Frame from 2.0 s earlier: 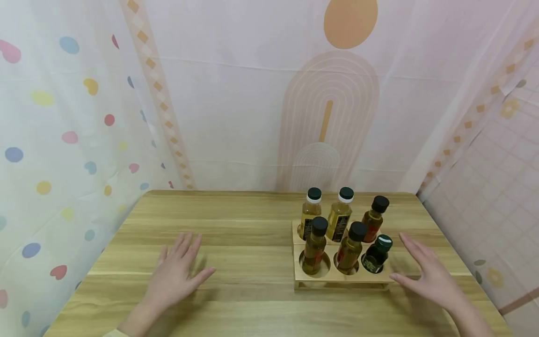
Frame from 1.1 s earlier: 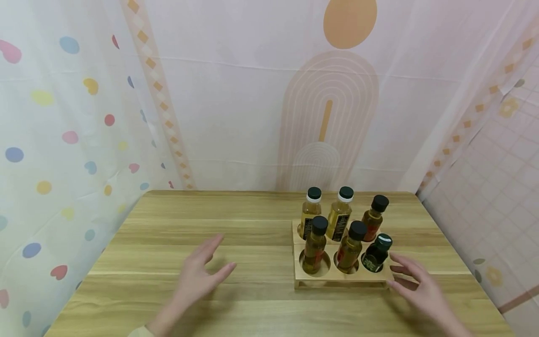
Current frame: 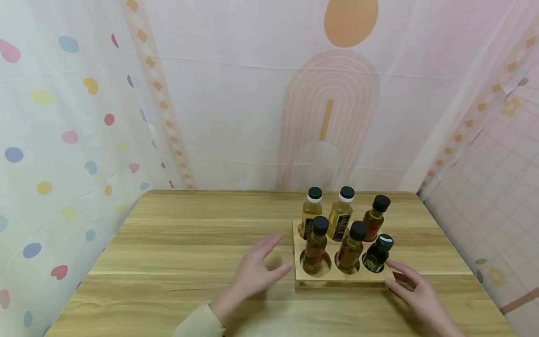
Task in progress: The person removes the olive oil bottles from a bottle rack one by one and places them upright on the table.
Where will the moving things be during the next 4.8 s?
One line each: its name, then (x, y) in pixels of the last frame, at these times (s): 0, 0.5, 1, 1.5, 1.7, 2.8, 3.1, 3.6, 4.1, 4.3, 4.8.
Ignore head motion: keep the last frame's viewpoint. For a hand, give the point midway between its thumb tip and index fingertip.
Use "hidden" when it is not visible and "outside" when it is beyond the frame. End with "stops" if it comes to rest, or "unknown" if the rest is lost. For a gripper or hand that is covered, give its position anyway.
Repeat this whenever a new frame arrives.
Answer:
olive oil bottle with black cap and red label: (316, 246) (316, 246) (316, 246) (316, 246) (316, 247) (315, 243) (303, 227) (260, 218) (216, 212) (202, 211) (185, 208)
left hand: (276, 247) (295, 240) (307, 229) (309, 225) (310, 226) (306, 222) (290, 206) (248, 198) (200, 192) (186, 189) (165, 186)

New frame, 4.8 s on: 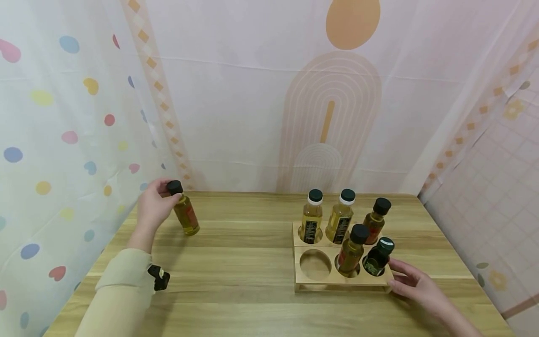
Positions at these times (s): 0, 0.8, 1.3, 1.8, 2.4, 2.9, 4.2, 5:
left hand: (165, 187) (162, 186) (161, 203) (187, 220) (229, 231) (261, 239) (330, 237) (348, 234)

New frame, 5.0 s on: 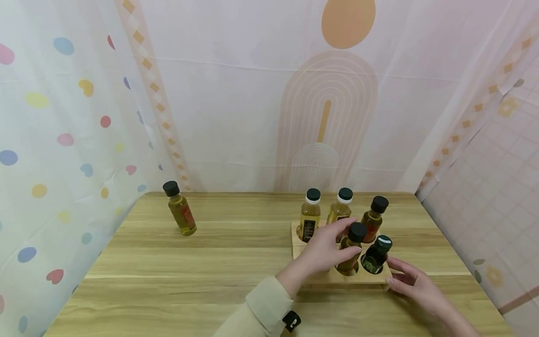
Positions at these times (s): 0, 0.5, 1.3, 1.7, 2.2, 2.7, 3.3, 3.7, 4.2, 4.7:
olive oil bottle with black cap and red label: (349, 250) (350, 250) (351, 246) (346, 242) (313, 229) (275, 221) (234, 222) (204, 223) (179, 225) (172, 226)
left hand: (346, 232) (347, 232) (348, 227) (342, 221) (305, 208) (265, 200) (219, 201) (188, 202) (161, 202) (154, 204)

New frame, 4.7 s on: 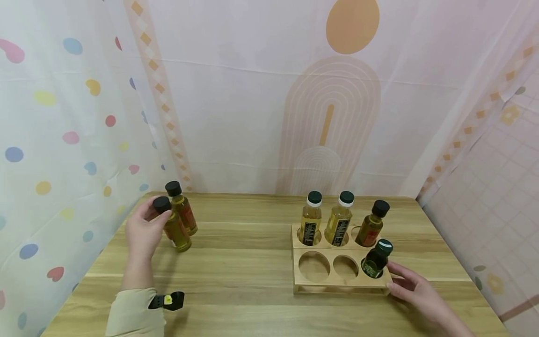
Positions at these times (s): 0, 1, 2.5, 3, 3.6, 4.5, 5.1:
left hand: (156, 203) (153, 204) (189, 231) (230, 240) (267, 245) (315, 249) (345, 252)

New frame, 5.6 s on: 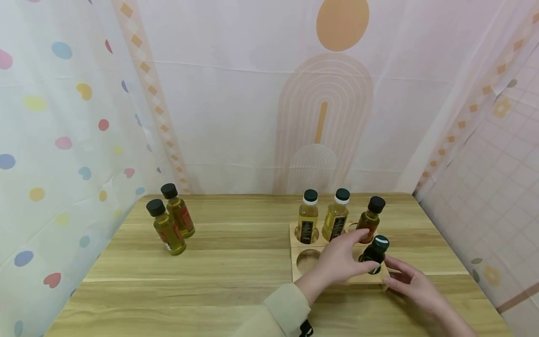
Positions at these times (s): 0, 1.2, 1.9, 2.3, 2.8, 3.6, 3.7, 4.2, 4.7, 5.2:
small dark green olive oil bottle: (374, 255) (375, 256) (373, 251) (370, 248) (349, 248) (296, 233) (289, 232) (254, 236) (223, 241) (198, 248)
left hand: (360, 244) (370, 242) (367, 236) (363, 228) (341, 229) (283, 214) (276, 213) (241, 217) (208, 223) (181, 230)

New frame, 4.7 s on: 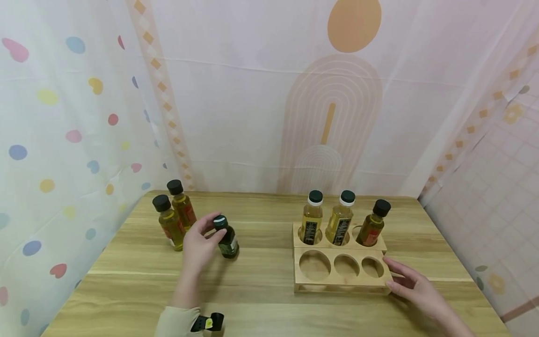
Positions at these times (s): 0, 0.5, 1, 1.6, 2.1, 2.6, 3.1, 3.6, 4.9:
small dark green olive oil bottle: (227, 239) (202, 245) (176, 247) (164, 250) stops
left hand: (212, 221) (186, 226) (159, 228) (145, 230) (147, 230) (148, 230) (138, 221) (139, 213) (236, 221)

